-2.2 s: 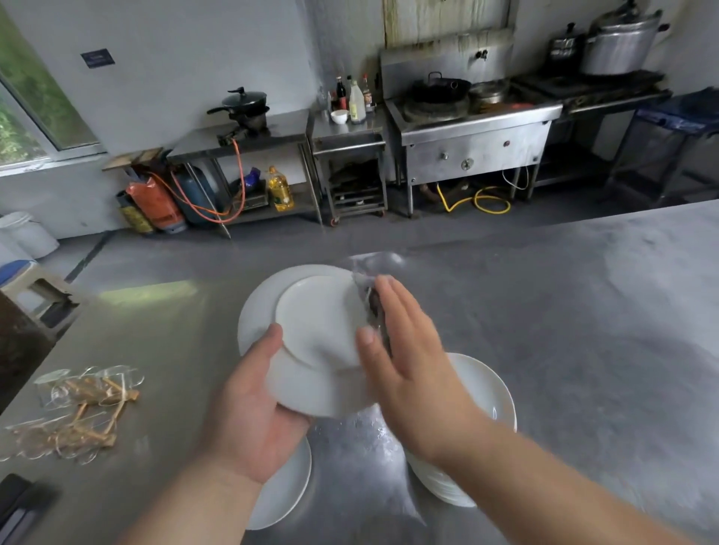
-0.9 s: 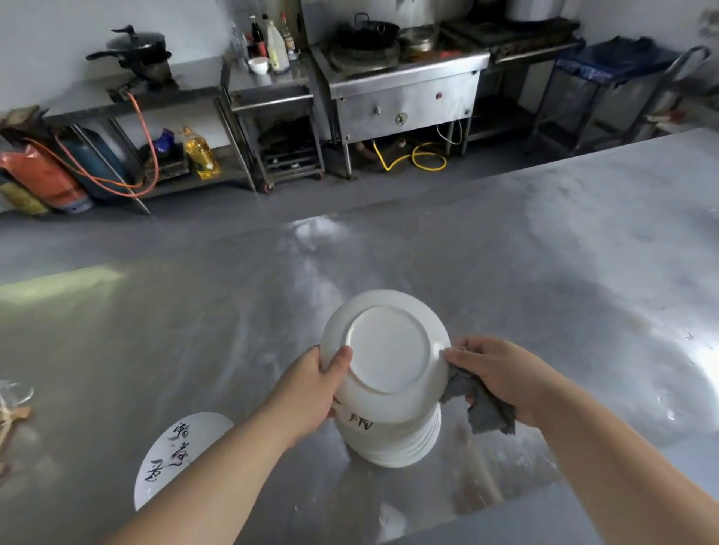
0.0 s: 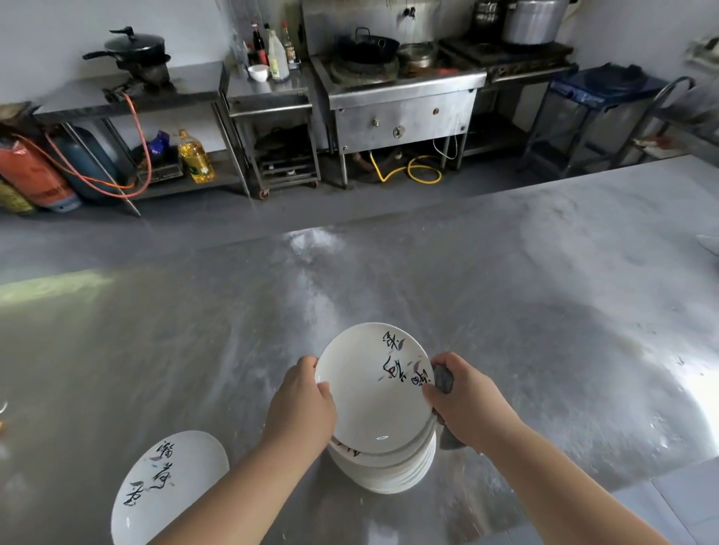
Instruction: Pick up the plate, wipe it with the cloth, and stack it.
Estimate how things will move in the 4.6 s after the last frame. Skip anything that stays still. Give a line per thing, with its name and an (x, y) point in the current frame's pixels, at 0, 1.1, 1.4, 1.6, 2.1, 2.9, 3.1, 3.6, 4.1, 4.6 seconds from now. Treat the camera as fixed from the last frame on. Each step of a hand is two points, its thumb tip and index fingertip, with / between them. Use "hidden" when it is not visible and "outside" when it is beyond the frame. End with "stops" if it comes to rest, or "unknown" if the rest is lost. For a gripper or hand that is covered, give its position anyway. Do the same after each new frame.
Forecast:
white plate with black calligraphy: (170, 492) (151, 501) (164, 497) (153, 488) outside outside outside outside outside outside
gray cloth: (445, 393) (225, 441) (229, 460) (229, 455) (134, 358) outside outside outside outside (1, 344)
left hand: (319, 380)/(319, 370) (110, 499)/(98, 506) (133, 513)/(113, 526) (118, 498)/(100, 518) outside outside outside outside outside outside
right hand: (429, 386)/(427, 374) (206, 454)/(225, 442) (227, 473)/(227, 470) (228, 464)/(218, 458) (119, 342)/(137, 313) outside outside outside outside outside/(54, 285)

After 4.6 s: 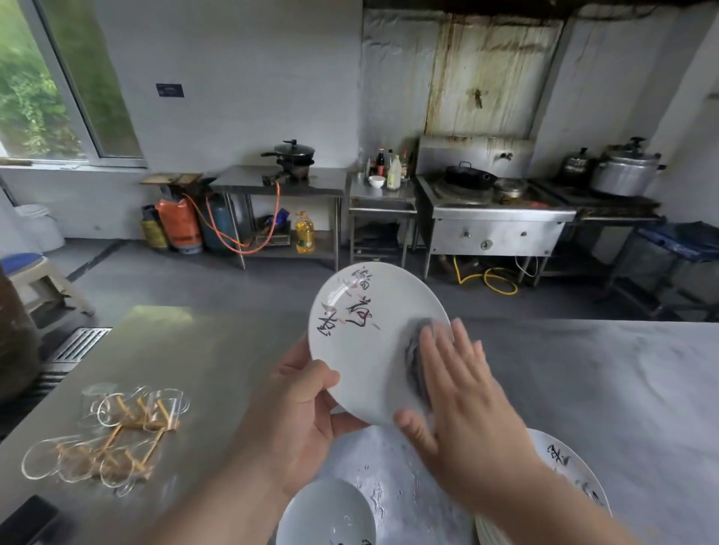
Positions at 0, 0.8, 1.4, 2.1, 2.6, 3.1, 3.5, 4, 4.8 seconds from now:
white plate with black calligraphy: (380, 344) (413, 361) (385, 326) (410, 356) (396, 350) (383, 368) (379, 383) (360, 385) (366, 359)
gray cloth: (422, 360) (372, 320) (436, 310) (454, 321) (446, 321) (461, 381) (475, 425) (471, 399) (371, 364)
left hand: (342, 381)/(360, 326) (367, 395)/(388, 343) (355, 369)/(364, 309) (357, 363)/(391, 340) (378, 393)/(384, 335) (365, 410)/(368, 348) (350, 372)/(348, 396) (312, 359)/(334, 339) (334, 346)/(361, 334)
right hand: (389, 407)/(422, 329) (351, 403)/(351, 305) (415, 344)/(444, 279) (469, 332)/(447, 289) (450, 350)/(455, 291) (450, 359)/(461, 353) (441, 368)/(436, 387) (452, 380)/(432, 353) (343, 452)/(349, 350)

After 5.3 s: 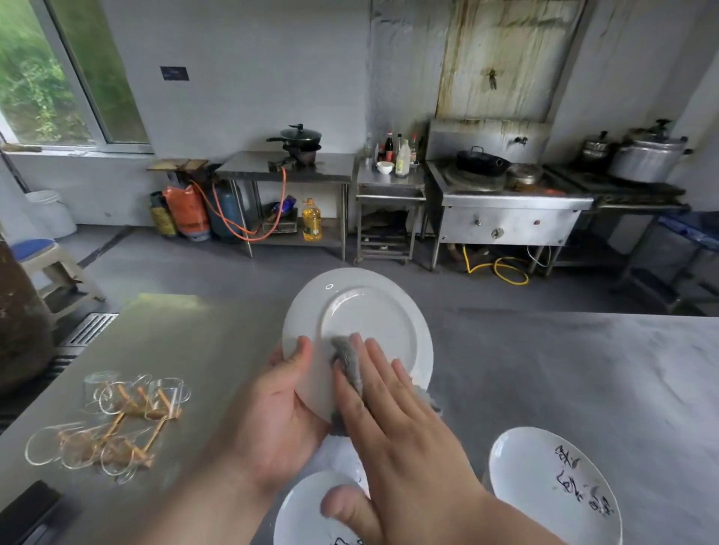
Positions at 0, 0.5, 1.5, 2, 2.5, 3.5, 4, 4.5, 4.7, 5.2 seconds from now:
white plate with black calligraphy: (357, 349) (382, 402) (375, 391) (376, 368) (373, 373) (421, 388) (414, 367) (418, 374) (403, 332) (449, 358)
gray cloth: (357, 376) (348, 292) (422, 308) (449, 358) (415, 291) (420, 290) (433, 270) (437, 291) (481, 340) (505, 376)
left hand: (316, 338)/(361, 330) (367, 371)/(383, 338) (350, 390)/(366, 354) (349, 372)/(378, 349) (340, 360)/(367, 339) (368, 350)/(399, 336) (369, 352)/(394, 332) (363, 337)/(401, 332) (356, 326)/(404, 314) (418, 345)/(453, 349)
right hand: (325, 477)/(338, 366) (339, 349)/(333, 300) (412, 331)/(407, 288) (426, 335)/(434, 302) (407, 327)/(402, 275) (413, 315)/(396, 278) (437, 287)/(424, 258) (429, 305)/(415, 280) (458, 335)/(466, 295) (488, 386)/(495, 339)

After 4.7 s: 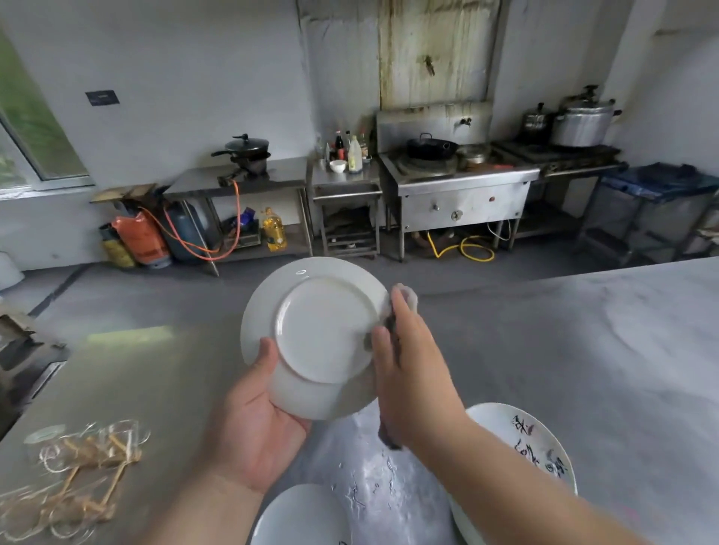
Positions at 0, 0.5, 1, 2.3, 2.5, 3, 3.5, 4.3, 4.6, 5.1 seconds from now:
white plate with black calligraphy: (319, 337) (378, 354) (512, 398) (517, 460) (496, 463) stops
white plate with black calligraphy: (301, 526) (301, 526) (301, 526) (301, 526) (301, 526) (301, 526) (303, 538) (285, 362) stops
gray cloth: (398, 331) (433, 362) (627, 484) (588, 473) (594, 434) (382, 482) (367, 544) (324, 308) (311, 316) (271, 295)
left hand: (272, 339)/(320, 319) (344, 346)/(384, 343) (474, 367)/(475, 370) (453, 423)/(450, 423) (447, 419)/(439, 424) (268, 499)/(259, 510) outside (252, 386)/(254, 352) (253, 385)/(261, 333) (245, 389)/(262, 328)
right hand: (373, 331)/(380, 289) (417, 376)/(422, 327) (558, 397)/(571, 432) (561, 452)/(565, 442) (572, 416)/(574, 414) (360, 468)/(364, 465) (353, 523)/(354, 524) (336, 313)/(314, 276) (316, 307)/(322, 291) (248, 413)/(273, 302)

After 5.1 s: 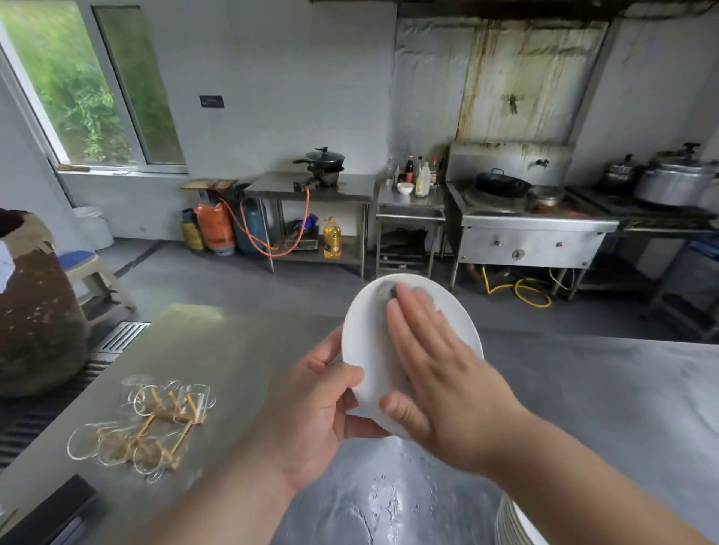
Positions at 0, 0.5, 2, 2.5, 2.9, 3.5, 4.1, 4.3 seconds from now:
white plate with black calligraphy: (412, 356) (414, 355) (465, 358) (443, 344) (430, 325) (412, 313) (426, 307) (431, 328)
gray cloth: (402, 298) (440, 292) (455, 273) (402, 323) (385, 338) (456, 367) (449, 333) (463, 348)
left hand: (365, 375)/(383, 326) (371, 381)/(388, 327) (418, 376)/(439, 326) (400, 367)/(421, 314) (369, 304)/(408, 317) (376, 336)/(387, 301) (391, 336)/(406, 294) (395, 350)/(411, 315)
right hand: (379, 394)/(394, 305) (414, 380)/(427, 289) (415, 349)/(441, 275) (392, 411)/(395, 319) (379, 452)/(370, 337) (428, 415)/(441, 342) (405, 411)/(434, 337) (426, 392)/(458, 322)

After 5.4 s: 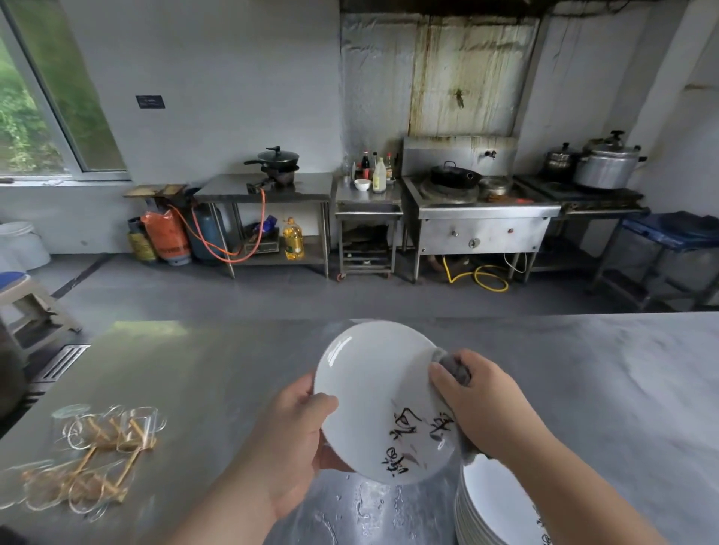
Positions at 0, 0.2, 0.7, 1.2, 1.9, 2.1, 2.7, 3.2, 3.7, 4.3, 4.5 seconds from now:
white plate with black calligraphy: (385, 401) (377, 419) (357, 360) (351, 361) (335, 349) (353, 368) (400, 415) (414, 401) (443, 420) (475, 389) (459, 367)
gray cloth: (456, 380) (469, 428) (437, 380) (348, 356) (380, 344) (388, 340) (377, 321) (443, 334) (441, 338) (504, 332) (504, 325)
left hand: (342, 404)/(359, 381) (322, 390)/(333, 397) (307, 349)/(316, 333) (311, 347)/(341, 328) (304, 344)/(337, 323) (333, 358)/(357, 335) (373, 389)/(396, 357) (366, 353)/(404, 353) (409, 379)/(431, 366) (426, 354)/(455, 350) (415, 347)/(447, 336)
right hand: (435, 364)/(441, 376) (430, 381)/(437, 407) (437, 368)/(421, 352) (320, 411)/(326, 340) (351, 380)/(378, 300) (360, 392)/(384, 309) (377, 355)/(366, 298) (427, 328)/(416, 290) (442, 356)/(428, 306) (488, 325)/(473, 290) (499, 339)/(494, 289)

